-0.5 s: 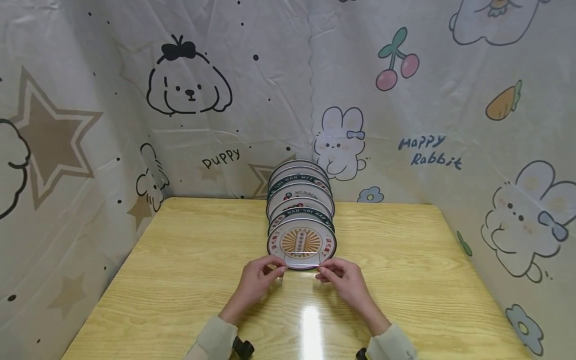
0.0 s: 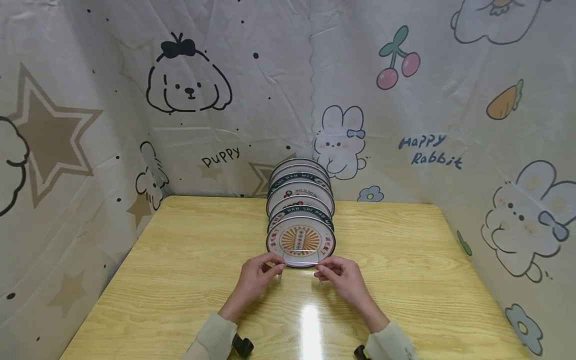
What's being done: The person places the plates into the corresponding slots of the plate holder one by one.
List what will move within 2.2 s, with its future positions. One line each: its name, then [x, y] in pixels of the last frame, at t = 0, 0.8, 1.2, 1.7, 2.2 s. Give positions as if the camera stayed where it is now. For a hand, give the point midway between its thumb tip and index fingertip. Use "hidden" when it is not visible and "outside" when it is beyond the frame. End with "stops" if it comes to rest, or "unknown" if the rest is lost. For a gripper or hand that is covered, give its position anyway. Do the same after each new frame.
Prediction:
left hand: [285, 262] [285, 262] [284, 263] [238, 254] [192, 224]
right hand: [317, 265] [316, 264] [317, 265] [346, 261] [380, 226]

